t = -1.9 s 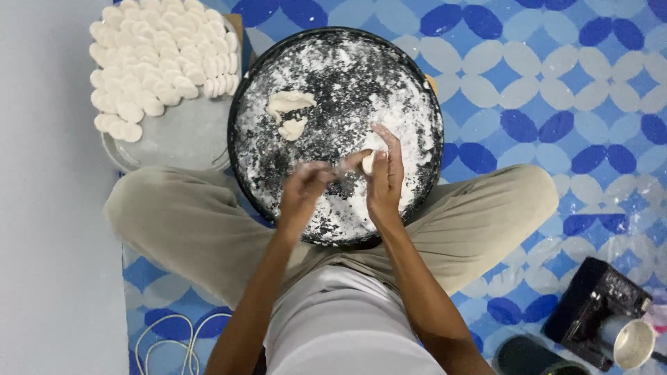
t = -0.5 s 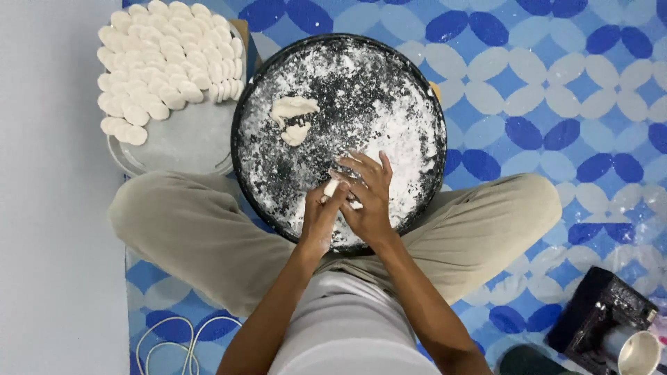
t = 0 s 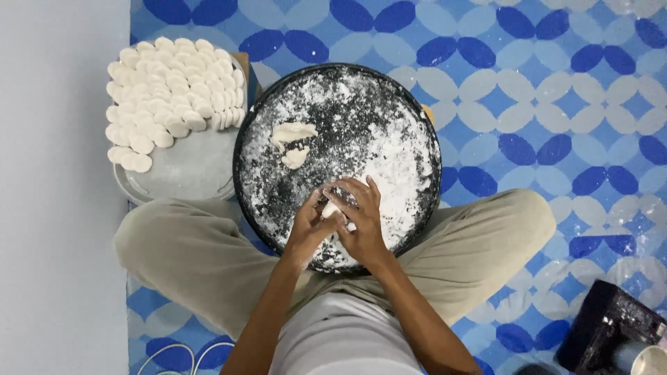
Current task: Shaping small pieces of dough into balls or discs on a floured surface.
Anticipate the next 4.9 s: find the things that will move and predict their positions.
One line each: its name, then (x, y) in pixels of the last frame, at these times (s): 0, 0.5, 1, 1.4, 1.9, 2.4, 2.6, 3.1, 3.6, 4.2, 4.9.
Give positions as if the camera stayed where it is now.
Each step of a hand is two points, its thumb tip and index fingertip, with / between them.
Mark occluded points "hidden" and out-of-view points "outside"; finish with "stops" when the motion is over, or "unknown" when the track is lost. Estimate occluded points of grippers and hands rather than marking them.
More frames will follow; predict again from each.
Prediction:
small round white dough piece: (332, 210) (331, 199) (331, 203) (336, 207) (334, 197) (352, 218) (352, 223) (350, 220) (347, 213) (345, 208) (343, 202)
left hand: (343, 213)/(338, 190) (332, 207)/(337, 205) (340, 200)/(338, 215) (343, 198)/(339, 218) (341, 204)/(346, 206) (356, 227)/(353, 232) (355, 223)/(344, 238) (355, 218)/(345, 221) (355, 214)/(349, 225) (358, 213)/(345, 205) (342, 203)/(343, 198)
right hand: (334, 209)/(325, 193) (331, 210)/(324, 188) (332, 208)/(329, 181) (334, 208)/(330, 192) (338, 215)/(342, 172) (345, 243)/(318, 187) (337, 232)/(321, 193) (337, 226)/(320, 192) (323, 210)/(326, 170) (327, 209)/(322, 185) (335, 200)/(333, 178)

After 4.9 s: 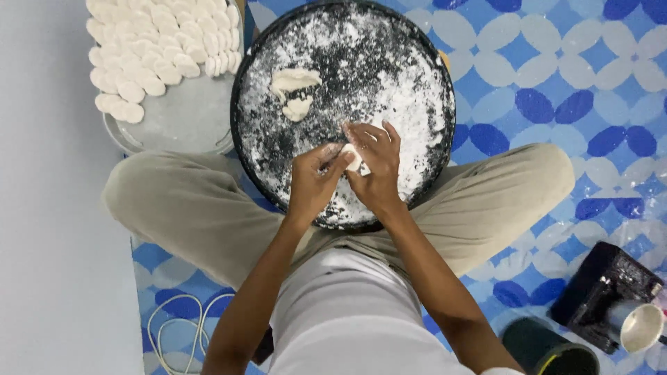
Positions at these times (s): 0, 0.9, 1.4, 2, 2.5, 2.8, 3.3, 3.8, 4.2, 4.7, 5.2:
small round white dough piece: (351, 157) (351, 165) (353, 161) (366, 158) (363, 160) (362, 162) (354, 164) (362, 165) (368, 161) (355, 145) (354, 142)
left hand: (351, 158)/(352, 153) (356, 167)/(354, 170) (360, 152)/(355, 169) (370, 165)/(366, 154) (373, 167)/(364, 163) (373, 165)/(369, 153) (364, 176)/(367, 164) (365, 156)/(364, 170) (365, 158)/(356, 175) (356, 145)/(353, 142) (357, 156)/(350, 135)
right hand: (343, 156)/(341, 130) (333, 157)/(336, 135) (335, 147)/(348, 117) (343, 153)/(347, 129) (334, 152)/(338, 133) (331, 162)/(336, 143) (328, 164)/(329, 126) (338, 154)/(334, 138) (339, 149)/(341, 143) (346, 150)/(347, 118) (345, 150)/(349, 120)

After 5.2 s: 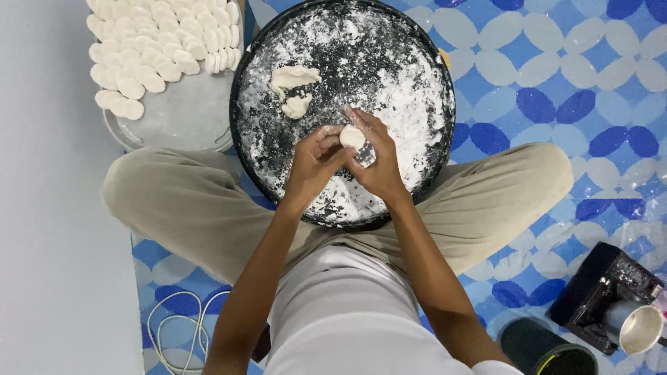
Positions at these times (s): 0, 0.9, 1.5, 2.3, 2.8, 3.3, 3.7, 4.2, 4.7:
small round white dough piece: (352, 138) (347, 142) (352, 141) (351, 143) (359, 140) (348, 136) (344, 137) (340, 148) (345, 141)
left hand: (356, 151)/(349, 130) (342, 139)/(342, 128) (362, 149)/(360, 134) (371, 148)/(366, 146) (351, 138)/(356, 144) (341, 131)/(342, 129) (348, 147)/(346, 135) (344, 147)/(344, 140) (341, 141)/(344, 135)
right hand: (343, 145)/(347, 115) (336, 157)/(350, 109) (345, 142)/(349, 122) (340, 145)/(345, 122) (344, 140)/(352, 117) (351, 144)/(351, 120) (343, 149)/(348, 122) (337, 157)/(339, 127) (336, 150)/(343, 129)

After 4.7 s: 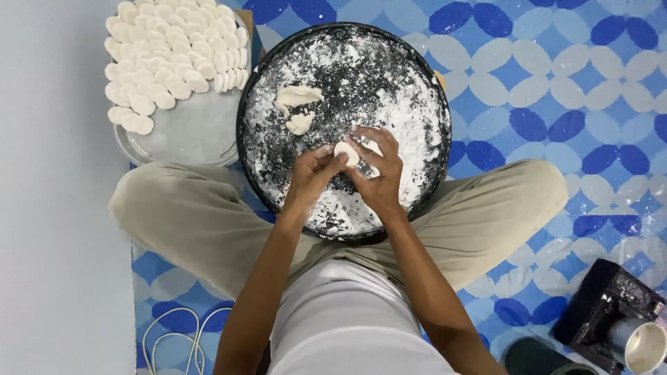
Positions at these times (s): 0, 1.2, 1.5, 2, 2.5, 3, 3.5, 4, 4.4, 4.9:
right hand: (339, 162)/(345, 143) (342, 166)/(354, 129) (345, 159)/(356, 130) (346, 156)/(353, 137) (347, 156)/(349, 135) (349, 157)/(347, 134) (334, 162)/(346, 120) (346, 158)/(356, 131) (343, 157)/(349, 129) (349, 155)/(356, 132)

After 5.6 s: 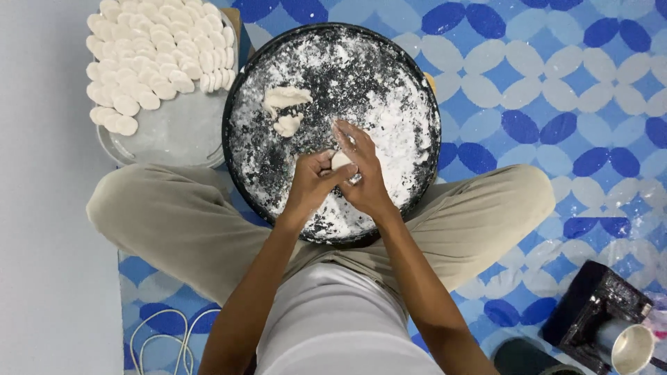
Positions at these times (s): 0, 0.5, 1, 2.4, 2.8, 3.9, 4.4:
left hand: (353, 167)/(351, 165) (339, 160)/(343, 162) (343, 164)/(341, 153) (330, 159)/(330, 153) (325, 146)/(333, 147) (335, 154)/(337, 147) (339, 156)/(342, 155)
right hand: (334, 165)/(331, 132) (328, 163)/(325, 135) (327, 159)/(331, 125) (323, 165)/(329, 145) (320, 162)/(334, 146) (333, 156)/(339, 136) (331, 155)/(333, 132)

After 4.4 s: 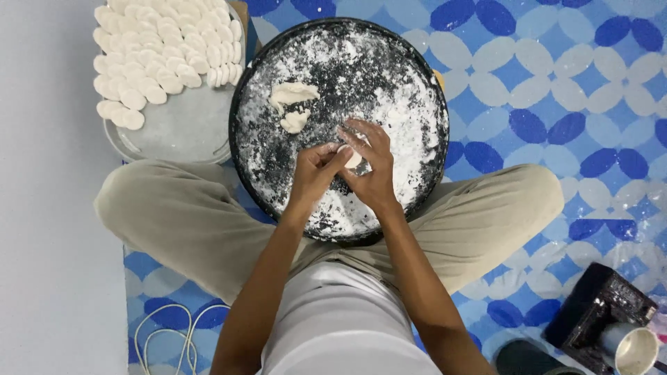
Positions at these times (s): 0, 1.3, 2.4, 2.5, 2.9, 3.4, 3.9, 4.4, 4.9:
small round white dough piece: (350, 156) (327, 156) hidden hidden hidden (350, 125) (341, 130) (384, 118) (388, 124)
left hand: (346, 153)/(349, 152) (328, 151)/(325, 144) (371, 168)/(360, 128) (373, 164)/(362, 126) (371, 163)/(355, 126) (359, 154)/(343, 117) (277, 130)/(275, 112) (277, 134)/(277, 123) (288, 128)/(292, 119)
right hand: (338, 152)/(341, 128) (330, 158)/(332, 151) (397, 136)/(392, 130) (405, 139)/(400, 132) (407, 139)/(401, 134) (390, 143)/(388, 135) (337, 134)/(348, 121) (386, 134)/(382, 131) (390, 129)/(389, 121)

